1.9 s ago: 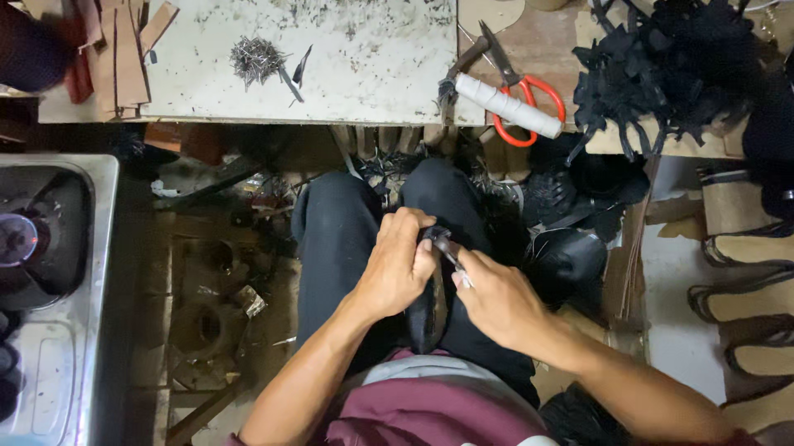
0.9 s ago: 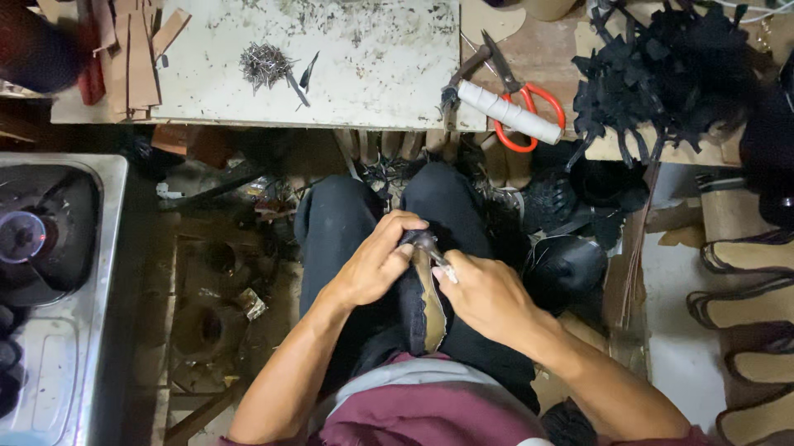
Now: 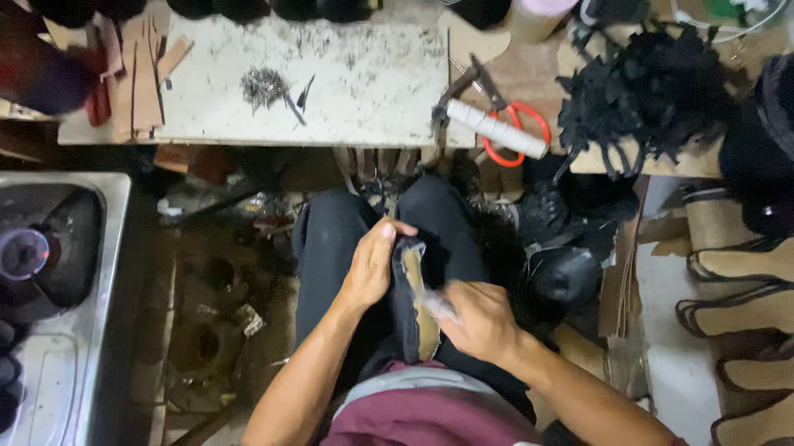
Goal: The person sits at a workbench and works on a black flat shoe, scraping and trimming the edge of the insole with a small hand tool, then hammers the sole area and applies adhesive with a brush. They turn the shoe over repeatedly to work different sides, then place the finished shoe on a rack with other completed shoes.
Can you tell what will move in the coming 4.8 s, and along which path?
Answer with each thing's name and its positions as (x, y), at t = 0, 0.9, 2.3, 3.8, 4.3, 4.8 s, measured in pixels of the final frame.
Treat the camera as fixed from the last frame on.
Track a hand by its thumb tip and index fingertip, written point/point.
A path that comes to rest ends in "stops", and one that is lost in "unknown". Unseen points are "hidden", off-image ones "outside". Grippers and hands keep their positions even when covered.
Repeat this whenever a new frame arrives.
black flat shoe on a wooden last: (417, 301) hidden (374, 258) (391, 226) (384, 227) (384, 226)
pincers with white-wrapped handles: (434, 304) (355, 262) (390, 285) (450, 334) (456, 326) (456, 326)
hammer with white-wrapped handle: (486, 125) (486, 125) (486, 125) (486, 125) (465, 116) (469, 170)
right hand: (439, 314)/(448, 301) (365, 288)/(378, 290) (411, 304)/(392, 276) (440, 328)/(427, 294) (464, 160)/(466, 130) (442, 192)/(447, 163)

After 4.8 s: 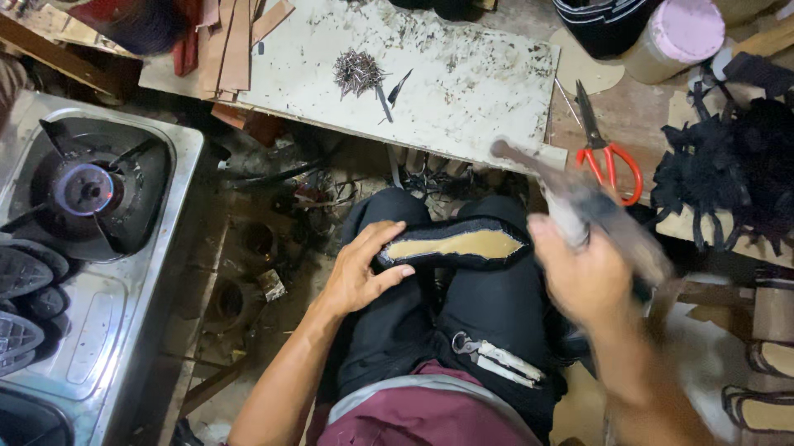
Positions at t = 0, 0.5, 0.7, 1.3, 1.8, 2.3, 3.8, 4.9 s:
black flat shoe on a wooden last: (452, 244) (451, 249) (450, 247) (444, 248) (448, 243) (449, 240) (455, 242) (490, 300)
hammer with white-wrapped handle: (568, 217) (498, 349) (450, 276) (440, 306) (441, 266) (467, 313) (622, 298) (514, 127)
left hand: (409, 273)/(401, 226) (406, 276)/(392, 224) (409, 277)/(390, 224) (404, 273)/(384, 223) (409, 268)/(390, 218) (406, 265)/(391, 216) (425, 270)/(431, 214) (490, 352)/(469, 283)
right hand: (535, 234)/(547, 204) (437, 304)/(443, 278) (440, 306)/(439, 290) (420, 303)/(428, 268) (432, 300)/(430, 265) (440, 301)/(450, 271) (588, 294)/(596, 267) (529, 148)/(545, 118)

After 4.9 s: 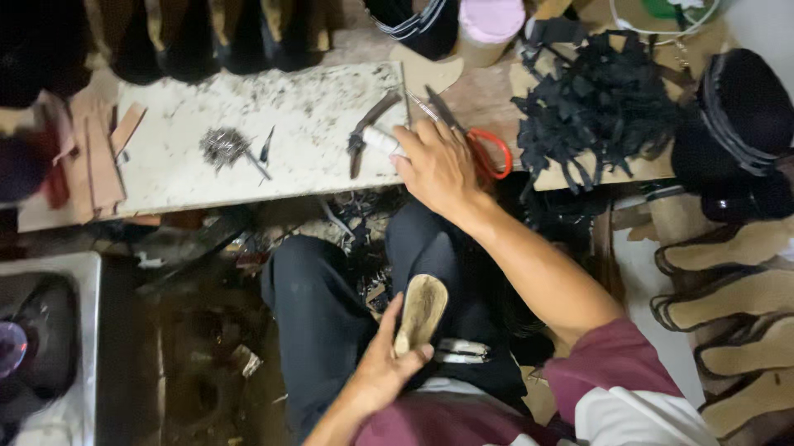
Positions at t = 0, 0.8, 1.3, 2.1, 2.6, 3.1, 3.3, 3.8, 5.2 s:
black flat shoe on a wooden last: (424, 304) (448, 296) (452, 305) (446, 310) (446, 310) (446, 310) (446, 310) (446, 310) (438, 300)
black ruffled strap: hidden (584, 104) (545, 142) (445, 261) (454, 261) (452, 263) (453, 263) (448, 263) (408, 259)
left hand: (432, 354)/(401, 296) (459, 359)/(428, 285) (475, 280)/(464, 236) (422, 259)/(425, 259) (430, 254)/(427, 263) (427, 258)/(426, 267) (428, 259)/(425, 267) (421, 260)/(420, 269) (393, 276)/(396, 284)
right hand: (400, 160)/(400, 130) (593, 92)/(596, 75) (561, 151)/(556, 120) (479, 272)/(477, 270) (488, 268)/(491, 274) (488, 274)/(489, 278) (488, 273)/(490, 279) (483, 274)/(483, 276) (444, 332)/(466, 267)

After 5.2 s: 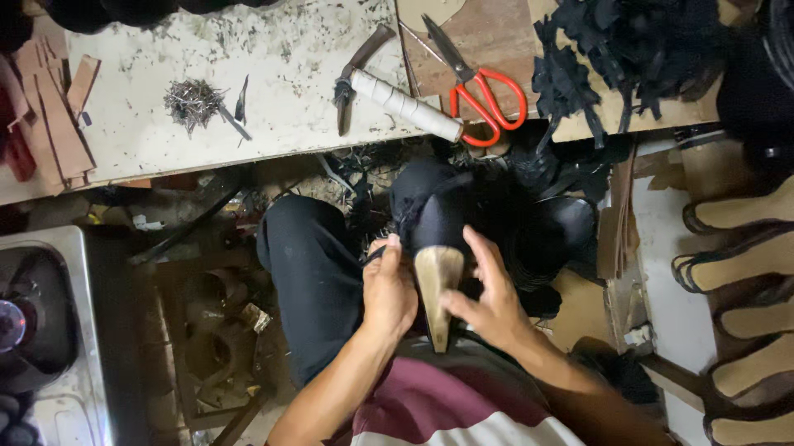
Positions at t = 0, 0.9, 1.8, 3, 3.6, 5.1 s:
black flat shoe on a wooden last: (439, 266) (442, 269) (442, 269) (415, 302) (412, 311) (434, 327)
black ruffled strap: (407, 223) (444, 217) (450, 225) (405, 279) (395, 303) (429, 323)
left hand: (392, 241)/(395, 250) (410, 214)/(412, 223) (417, 220)/(417, 228) (377, 258)/(379, 261) (384, 270)/(386, 273) (425, 313)/(452, 278)
right hand: (446, 300)/(470, 231) (482, 219)/(478, 216) (488, 230)/(488, 229) (447, 278)/(441, 268) (435, 302)/(409, 255) (458, 308)/(428, 280)

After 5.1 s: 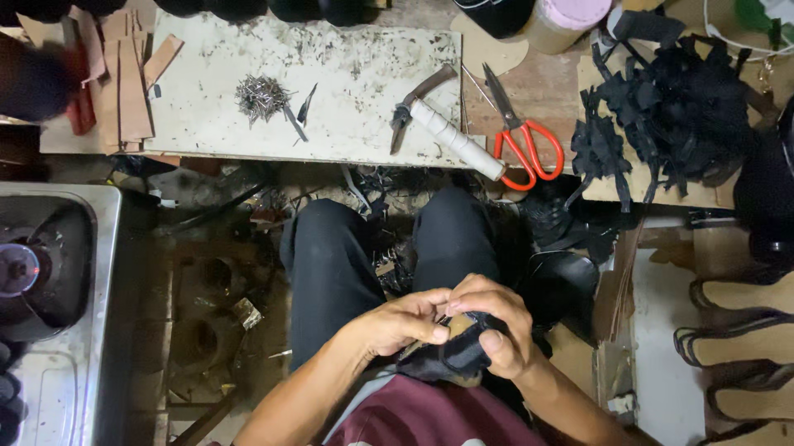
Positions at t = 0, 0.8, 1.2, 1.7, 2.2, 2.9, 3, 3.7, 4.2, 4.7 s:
black flat shoe on a wooden last: (449, 351) (384, 234) (389, 241) (389, 246) (383, 245) stops
hammer with white-wrapped handle: (445, 133) (466, 143) (473, 279) (454, 284) (460, 290) (476, 283) (479, 280) (479, 262) (474, 209) (456, 208)
black ruffled strap: (440, 347) (419, 228) stops
pink cardboard strip: hidden hidden hidden hidden (116, 82) (4, 182) outside (357, 256) (395, 247) (383, 247)
left hand: (441, 336)/(468, 307) (399, 257)/(400, 192) (393, 239)/(401, 199) (395, 245)/(402, 199) (177, 122)/(150, 109) (46, 222)/(21, 217) (33, 254)/(10, 262) (287, 296)/(289, 292) (324, 251)/(325, 229) (344, 254)/(329, 229)
right hand: (488, 333)/(457, 303) (475, 184)/(497, 142) (473, 309)/(483, 293) (452, 304)/(458, 283) (450, 306)/(449, 282) (458, 302)/(470, 288) (460, 300)/(469, 279) (457, 292)/(463, 276) (447, 238)/(460, 220) (429, 235)/(443, 221)

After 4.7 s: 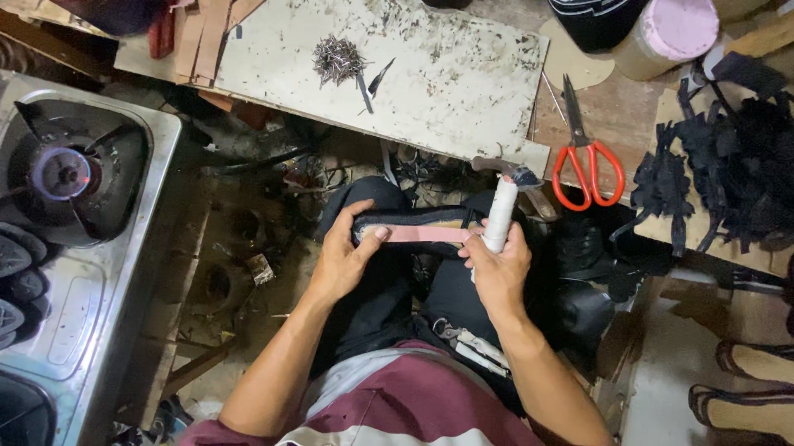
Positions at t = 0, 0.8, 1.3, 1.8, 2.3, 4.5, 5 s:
black flat shoe on a wooden last: (419, 232) (429, 230) (423, 231) (432, 230) (436, 291) hidden hidden
pincers with white-wrapped handles: (471, 346) (471, 346) (471, 346) (471, 346) (471, 346) (628, 152) (617, 152)
hammer with white-wrapped handle: (501, 213) (515, 326) (505, 272) (466, 336) (523, 160) (532, 156) (532, 156)
black ruffled strap: (466, 221) (468, 222) (464, 246) (469, 236) (481, 285) hidden hidden
bare wooden shoe last with insole: hidden hidden hidden hidden hidden outside (489, 153)
left hand: (382, 232)/(370, 205) (384, 229)/(372, 212) (381, 227)/(369, 205) (362, 216)/(370, 203) (390, 315)/(395, 258) outside (467, 229)/(459, 182)
right hand: (467, 234)/(484, 223) (476, 319)/(478, 292) (483, 290)/(494, 287) (439, 318)/(441, 293) (526, 190)/(543, 159) (639, 158)/(652, 141) (507, 200)/(498, 190)

